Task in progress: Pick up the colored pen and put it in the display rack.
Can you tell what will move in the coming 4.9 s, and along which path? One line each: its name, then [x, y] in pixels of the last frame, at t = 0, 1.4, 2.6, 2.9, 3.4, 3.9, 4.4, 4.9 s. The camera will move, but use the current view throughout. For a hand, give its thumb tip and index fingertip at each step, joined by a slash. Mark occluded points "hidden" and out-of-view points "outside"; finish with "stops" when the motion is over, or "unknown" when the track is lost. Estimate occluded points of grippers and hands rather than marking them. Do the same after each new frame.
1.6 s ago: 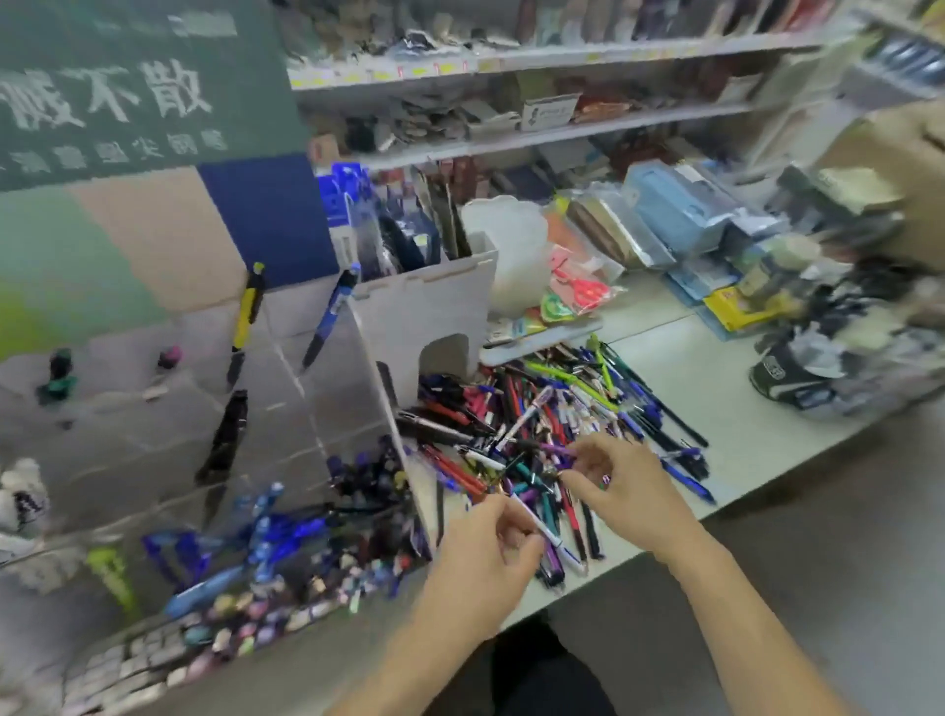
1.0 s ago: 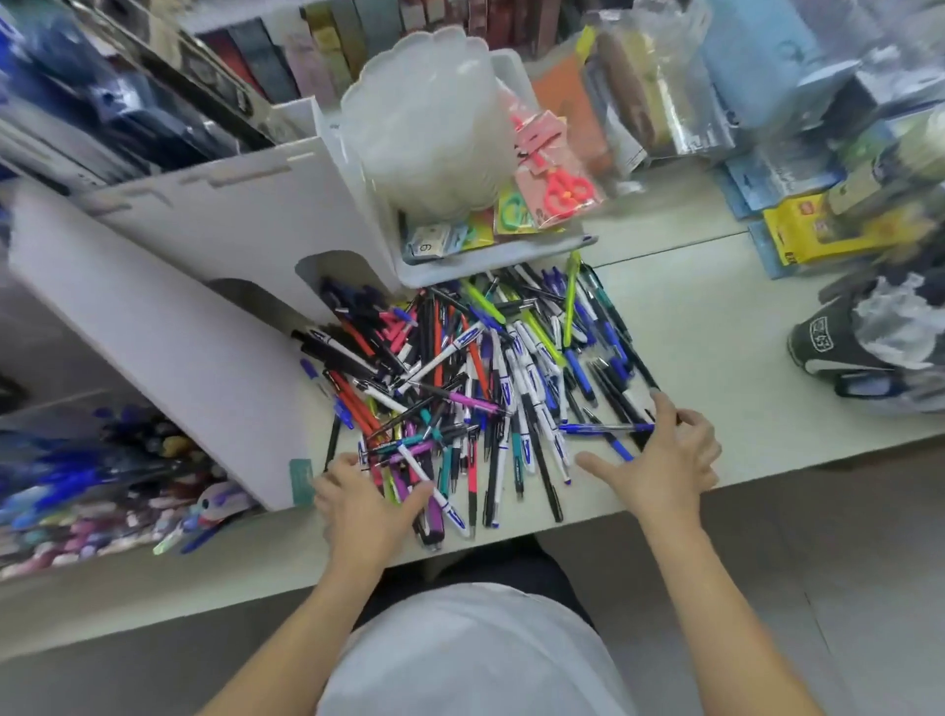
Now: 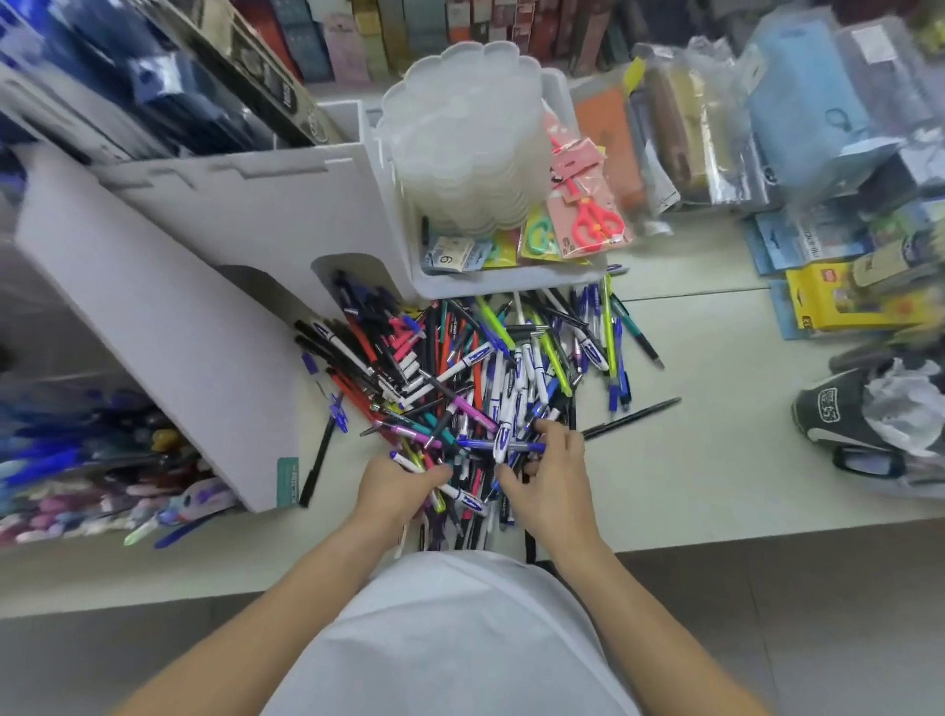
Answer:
pile of assorted pens: [472, 391] [460, 371] stops
bunch of pens with a lime green pen: [436, 480] [354, 470] [355, 448] [363, 445] [368, 457] [362, 460] [383, 462] [405, 452]
pair of white pens with blue logos: [440, 484] [382, 467] [359, 439] [401, 442] [392, 452] [398, 463] [410, 482] [410, 489]
left hand: [443, 474]/[429, 483] [395, 444]/[395, 458] [396, 418]/[408, 430] [393, 412]/[394, 424] [405, 431]/[415, 444] [394, 423]/[405, 443] [418, 422]/[428, 437] [438, 417]/[443, 432]
right hand: [500, 462]/[534, 423] [420, 419]/[431, 417] [387, 438]/[389, 427] [436, 419]/[432, 434] [419, 404]/[415, 417] [452, 391]/[450, 426] [432, 406]/[420, 441] [424, 441]/[432, 469]

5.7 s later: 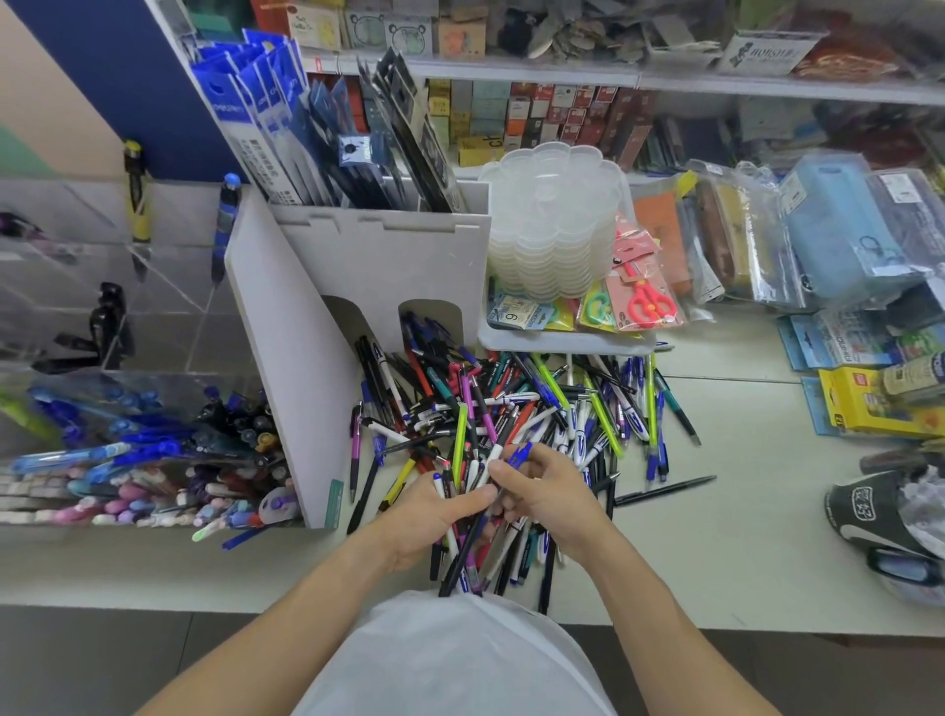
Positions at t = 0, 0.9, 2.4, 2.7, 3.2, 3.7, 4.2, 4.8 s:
bunch of pens with a lime green pen: [462, 502] [480, 490] [463, 512] [462, 520] [455, 523] [451, 516] [437, 537] [436, 558]
pair of purple pens: hidden hidden hidden hidden hidden hidden [456, 536] [528, 548]
left hand: [495, 488]/[499, 479] [527, 496]/[515, 493] [506, 532]/[499, 526] [507, 555]/[505, 548] [497, 513]/[494, 523] [488, 504]/[487, 512] [473, 503]/[488, 521] [473, 565]/[462, 553]
right hand: [490, 463]/[495, 466] [489, 432]/[527, 372] [493, 441]/[478, 422] [465, 465]/[491, 402] [472, 460]/[474, 424] [477, 477]/[489, 455] [497, 479]/[510, 462] [477, 476]/[474, 462]

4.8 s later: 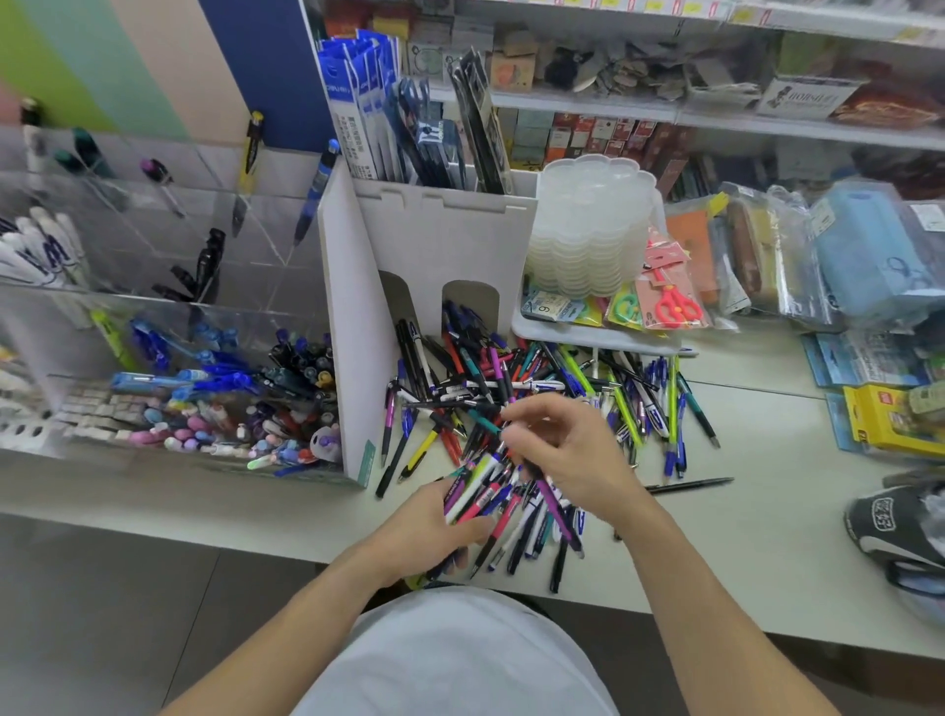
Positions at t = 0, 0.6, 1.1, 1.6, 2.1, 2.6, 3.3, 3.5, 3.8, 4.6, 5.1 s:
bunch of pens with a lime green pen: [461, 509] [442, 539] [429, 530] [432, 481] [492, 501] [449, 428] [126, 312] outside outside [77, 355] [101, 397]
pair of purple pens: [549, 499] [452, 504] [480, 447] [497, 472] [530, 525] [500, 434] [270, 216] [172, 123] [155, 160] stops
pair of pink pens: hidden hidden [445, 513] [430, 458] [498, 486] [440, 415] [136, 300] [19, 276] outside [111, 356] [181, 381]
translucent blue pen: hidden hidden hidden hidden hidden [460, 398] [136, 267] [9, 240] outside [63, 348] [127, 420]
pair of white pens with blue logos: hidden hidden hidden [418, 465] [483, 486] [418, 408] [84, 294] outside outside [71, 342] [69, 385]
pair of black and white pens: hidden hidden hidden hidden hidden hidden [98, 240] outside outside [59, 313] [127, 374]
left hand: [495, 519]/[485, 509] [488, 544]/[483, 520] [470, 531]/[459, 525] [471, 453]/[479, 461] [535, 506]/[519, 508] [493, 412]/[488, 426] [164, 267]/[185, 293] [26, 247]/[38, 312] outside [128, 336]/[132, 321] [132, 385]/[149, 405]
right hand: [507, 430]/[504, 418] [459, 490]/[453, 477] [514, 410]/[516, 421] [521, 479]/[514, 501] [542, 443]/[536, 438] [528, 436]/[513, 431] [277, 250]/[286, 226] [185, 133]/[153, 102] [114, 145]/[126, 126] [26, 282]/[45, 250] [198, 334]/[202, 318]

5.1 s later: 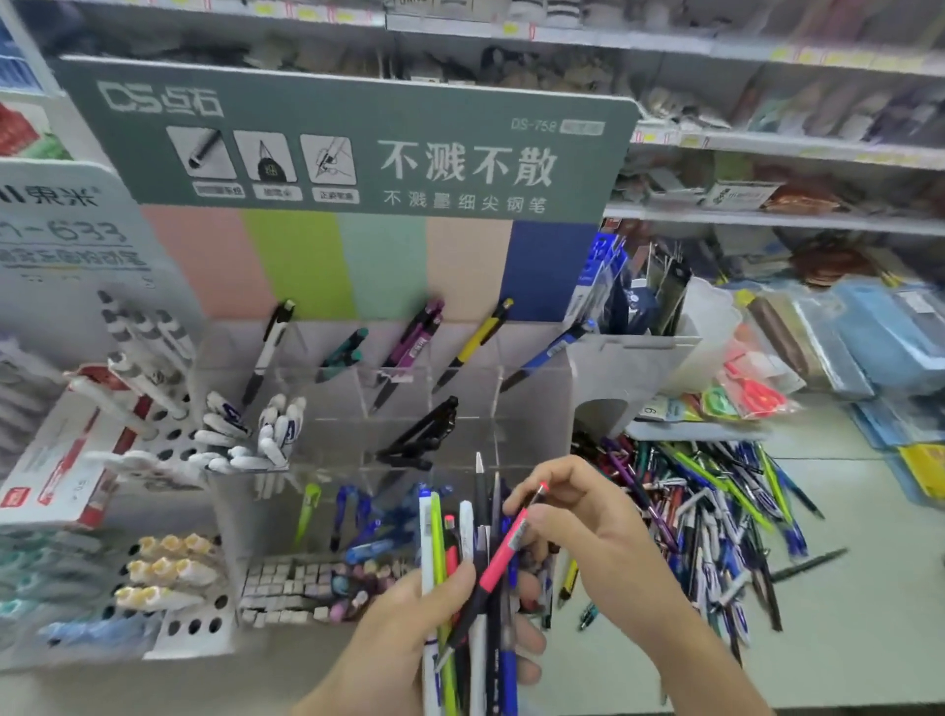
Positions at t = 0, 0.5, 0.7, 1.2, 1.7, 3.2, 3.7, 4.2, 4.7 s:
bunch of pens with a lime green pen: [465, 598] [464, 610] [462, 614] [455, 593] [425, 565] [458, 618] [447, 629] [295, 663] [315, 655]
pair of pink pens: [499, 561] [473, 606] [475, 607] [500, 558] [573, 440] [536, 447] stops
translucent blue pen: [506, 620] hidden hidden hidden [454, 532] [503, 583] [498, 604] [390, 502] [336, 562]
pair of white pens with blue logos: [428, 590] [440, 604] [438, 601] [431, 579] [405, 545] [435, 605] [424, 624] [271, 661] [291, 661]
pair of black and white pens: [480, 568] [475, 553] [473, 547] [468, 533] [433, 513] [476, 570] [465, 587] [302, 617] [313, 608]
slim black pen: [495, 605] [492, 637] [491, 641] [478, 621] hidden [484, 646] [472, 657] [325, 662] [350, 651]
left hand: [489, 579]/[522, 600] [476, 557]/[503, 566] [469, 544]/[510, 578] [479, 555]/[513, 565] [457, 536]/[480, 545] [494, 594]/[516, 574] [486, 612]/[502, 591] [338, 648]/[355, 592] [341, 627]/[364, 595]
right hand: [531, 516]/[523, 498] [469, 539]/[447, 512] [472, 537]/[458, 530] [525, 497]/[510, 494] [636, 420]/[626, 404] [507, 535]/[503, 494] [506, 520]/[500, 503] [408, 493]/[408, 480] [367, 532]/[356, 518]

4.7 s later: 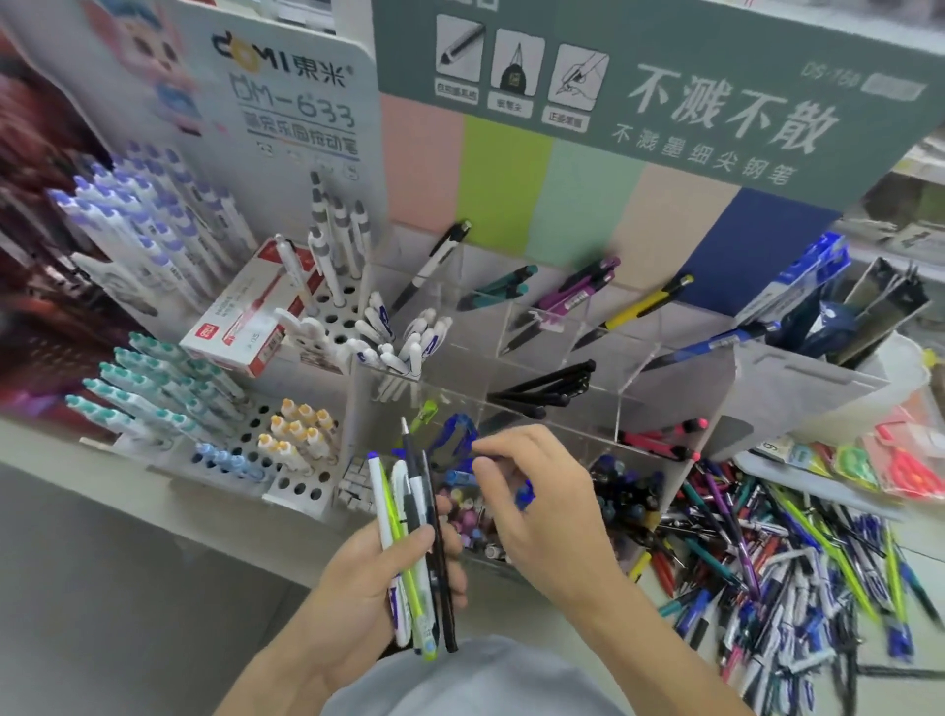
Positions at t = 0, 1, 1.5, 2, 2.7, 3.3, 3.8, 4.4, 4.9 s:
bunch of pens with a lime green pen: [411, 549] [479, 593] [467, 589] [467, 534] [491, 594] [424, 500] [426, 489] [336, 444] [352, 435]
translucent blue pen: [450, 475] [428, 464] [428, 464] [428, 464] [428, 464] hidden hidden hidden hidden
pair of white pens with blue logos: [390, 546] [456, 588] [559, 486] [449, 524] [501, 579] [480, 466] [461, 550] [439, 271] [424, 311]
pair of black and white pens: [416, 509] [498, 581] [506, 565] [478, 483] [447, 469] [414, 454] [458, 453] [340, 429] [354, 413]
slim black pen: [440, 558] [501, 612] [494, 568] [488, 530] [467, 527] [445, 525] [404, 503] [359, 478] [370, 460]
left hand: [440, 534]/[460, 515] [503, 564]/[536, 585] [514, 585]/[521, 573] [492, 489]/[518, 500] [551, 568]/[546, 577] [469, 469]/[486, 485] [488, 511]/[484, 543] [353, 404]/[389, 428] [366, 397]/[403, 408]
right hand: [480, 460]/[474, 444] [503, 511]/[499, 468] [611, 434]/[605, 422] [501, 597]/[513, 580] [515, 512]/[518, 497] [538, 510]/[555, 513] [465, 456]/[462, 445] [480, 247]/[478, 233] [421, 293]/[425, 274]

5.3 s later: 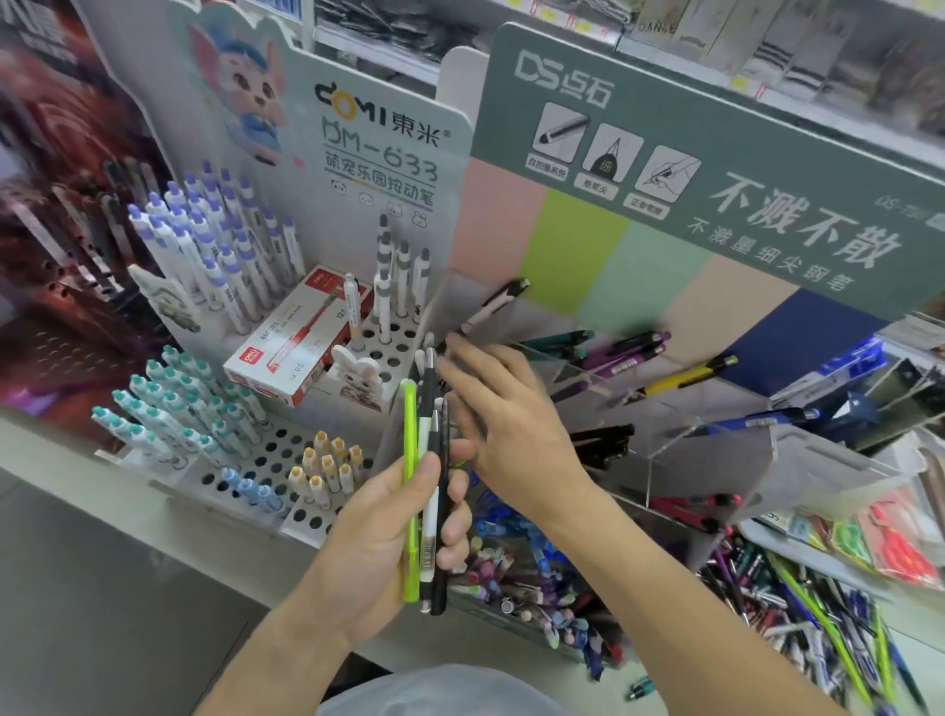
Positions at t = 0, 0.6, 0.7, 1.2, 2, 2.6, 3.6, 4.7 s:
bunch of pens with a lime green pen: [424, 487] [469, 540] [468, 539] [510, 533] [472, 496] [412, 489] [432, 481] [505, 484]
pair of black and white pens: [430, 465] [530, 452] [584, 431] [534, 568] [601, 387] [518, 296] [487, 306] [487, 306]
slim black pen: [442, 509] [479, 571] [481, 556] [515, 526] [484, 520] [422, 508] [445, 488] [606, 441]
left hand: [450, 455]/[486, 453] [501, 516]/[540, 513] [507, 512]/[530, 512] [547, 504]/[561, 509] [496, 467]/[517, 487] [439, 459]/[462, 474] [460, 469]/[477, 428] [523, 494]/[540, 480]
right hand: [455, 387]/[448, 352] [570, 398]/[558, 400] [636, 402]/[615, 400] [548, 506]/[544, 500] [599, 376]/[578, 397] [522, 322]/[539, 298] [516, 324]/[520, 300] [646, 445]/[658, 436]

